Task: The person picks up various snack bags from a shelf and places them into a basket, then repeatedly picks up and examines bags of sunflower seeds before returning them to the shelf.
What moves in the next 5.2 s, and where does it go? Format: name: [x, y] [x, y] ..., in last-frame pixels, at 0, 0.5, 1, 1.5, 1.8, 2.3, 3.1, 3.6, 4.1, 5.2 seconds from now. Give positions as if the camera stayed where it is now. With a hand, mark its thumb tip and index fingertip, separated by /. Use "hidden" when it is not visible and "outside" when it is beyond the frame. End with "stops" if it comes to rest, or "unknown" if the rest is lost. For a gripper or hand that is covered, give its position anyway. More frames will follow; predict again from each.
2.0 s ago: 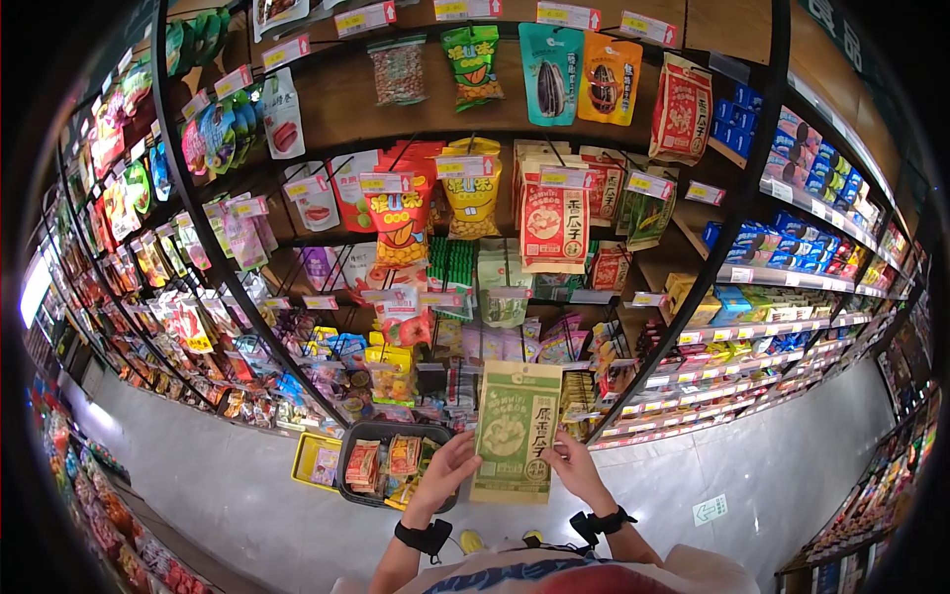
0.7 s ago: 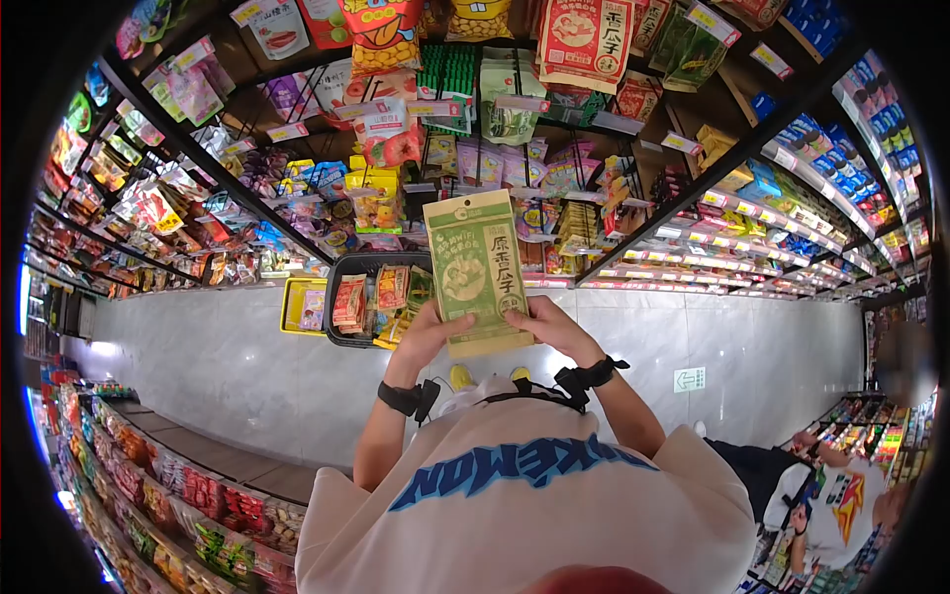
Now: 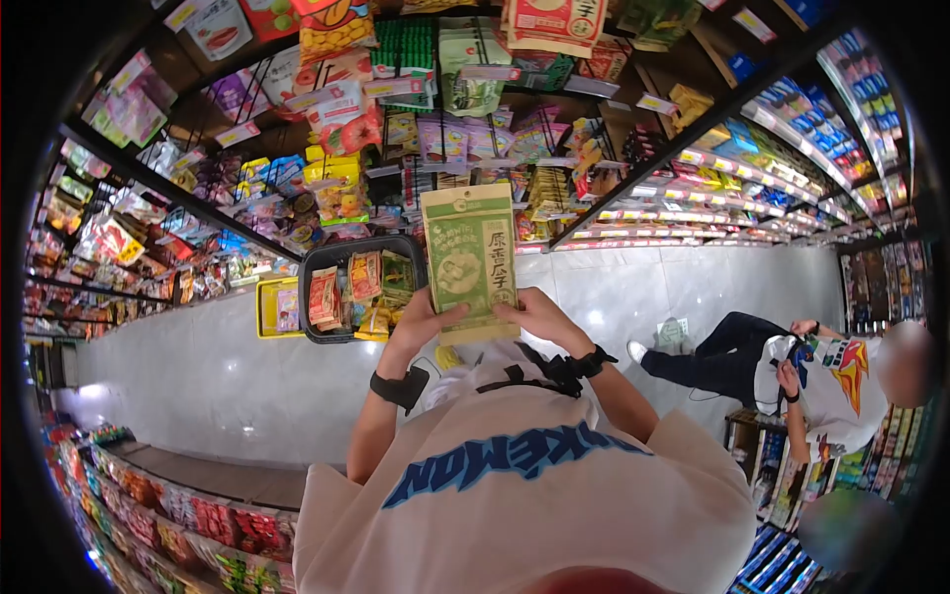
green sunflower seed bag: [471, 261] [458, 233] [488, 189] [470, 151] [472, 121] [502, 67] [543, 36] [578, 6] [568, 9] [492, 185]
left hand: [466, 308]/[465, 286] [462, 266]/[458, 252] [490, 209]/[481, 212] [466, 195]/[462, 177] [453, 160]/[449, 145] [453, 111]/[445, 91] [509, 85]/[484, 47] [540, 49]/[516, 11] [534, 46]/[511, 12] [480, 214]/[473, 186]
right hand: [495, 307]/[495, 308] [486, 258]/[480, 240] [509, 206]/[501, 202] [509, 175]/[500, 153] [509, 145]/[499, 114] [524, 119]/[517, 96] [573, 69]/[563, 60] [604, 42]/[594, 33] [595, 36]/[585, 31] [534, 199]/[530, 182]

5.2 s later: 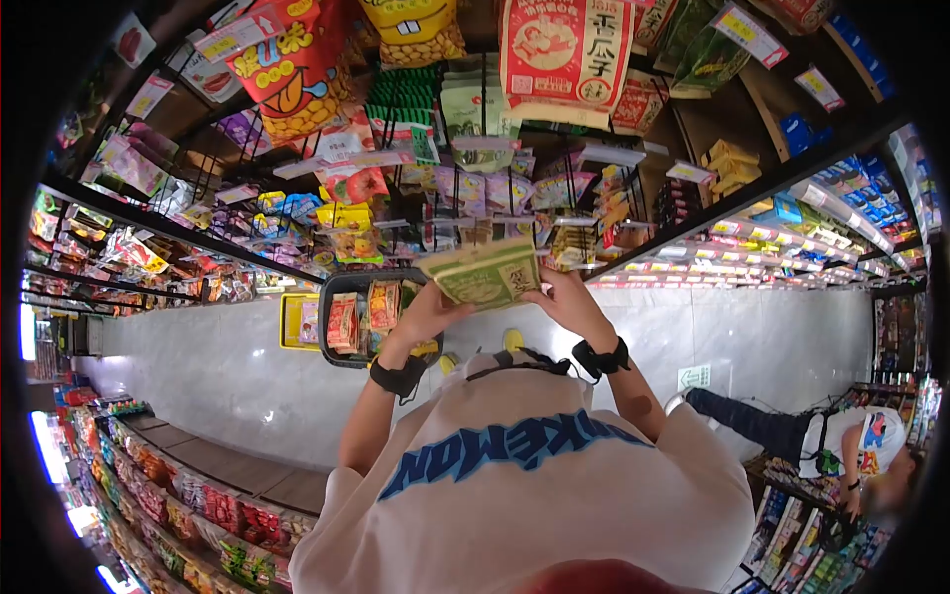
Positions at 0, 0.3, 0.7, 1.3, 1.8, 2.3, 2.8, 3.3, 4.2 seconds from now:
green sunflower seed bag: [485, 276] [482, 285] [488, 256] [492, 186] [484, 183] [487, 181] [481, 185] [485, 194] [477, 188]
left hand: [470, 307]/[467, 272] [467, 321]/[467, 291] [465, 289]/[459, 266] [463, 215]/[450, 191] [452, 219]/[433, 194] [455, 220]/[438, 193] [450, 218]/[431, 195] [459, 224]/[439, 204] [455, 214]/[448, 196]
right hand: [528, 297]/[528, 273] [513, 314]/[512, 301] [513, 286]/[513, 276] [514, 213]/[515, 202] [507, 219]/[508, 210] [505, 219]/[510, 213] [502, 217]/[506, 207] [508, 224]/[511, 216] [506, 213]/[509, 201]

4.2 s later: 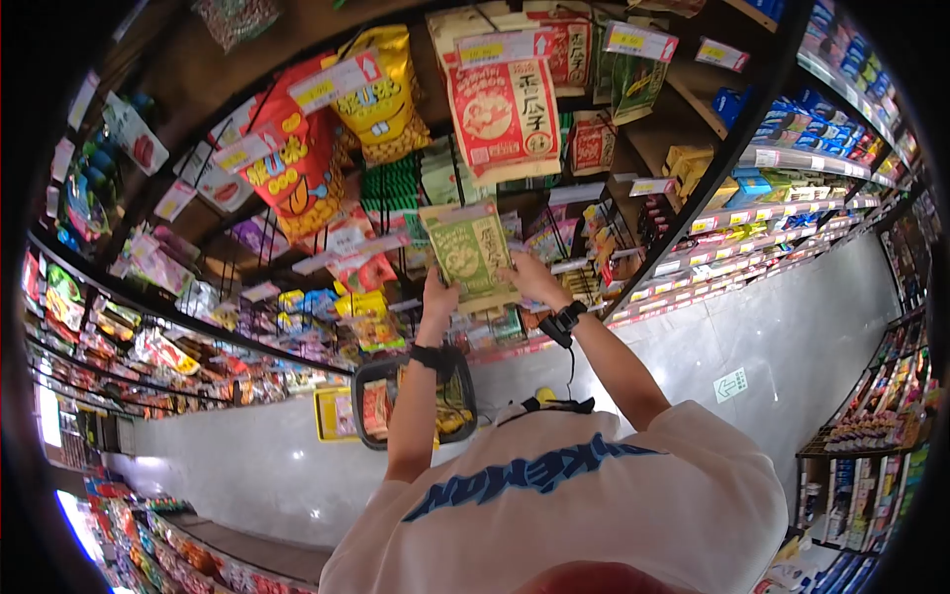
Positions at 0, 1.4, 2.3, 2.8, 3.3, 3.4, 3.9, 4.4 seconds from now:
green sunflower seed bag: [471, 255] [487, 247] [485, 250] [476, 247] [471, 247] [475, 253] [503, 281] [478, 406]
left hand: [457, 282]/[448, 268] [454, 217]/[455, 211] [450, 218]/[450, 209] [452, 220]/[452, 213] [453, 220]/[451, 216] [456, 223]/[454, 219] [462, 266]/[467, 263] [417, 404]/[424, 406]
right hand: [500, 271]/[501, 260] [485, 199]/[486, 190] [482, 206]/[477, 200] [481, 209]/[474, 206] [478, 203]/[475, 202] [480, 206]/[478, 204] [502, 281]/[500, 269] [472, 406]/[475, 404]

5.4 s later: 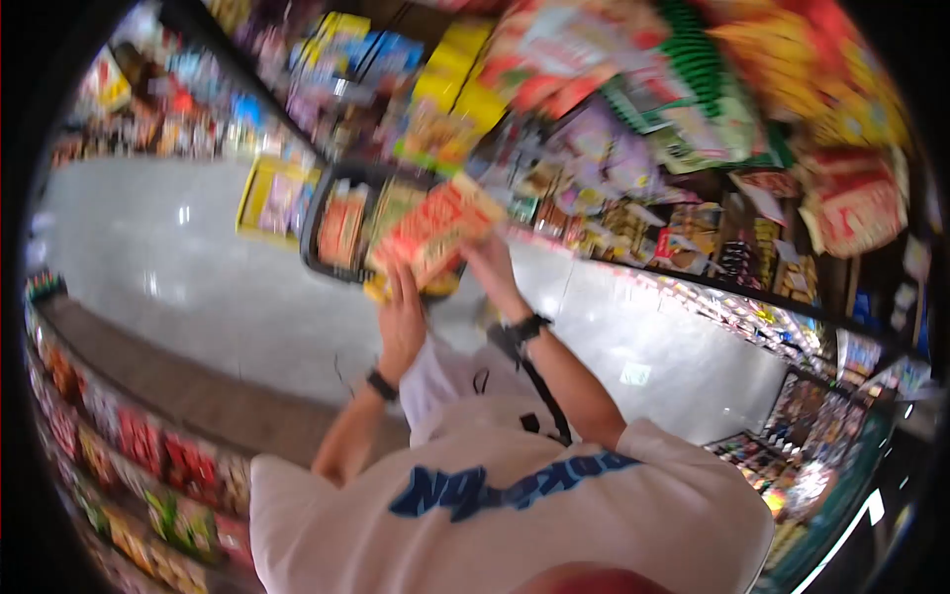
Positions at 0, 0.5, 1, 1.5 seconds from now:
red sunflower seed bag: [438, 230] [668, 293] [818, 279] [848, 231]
left hand: [409, 296]/[398, 259] [628, 326]/[629, 291] [864, 313]/[885, 286] [889, 279]/[909, 257]
right hand: [460, 248]/[463, 234] [699, 316]/[700, 297] [852, 314]/[859, 292] [887, 291]/[894, 265]

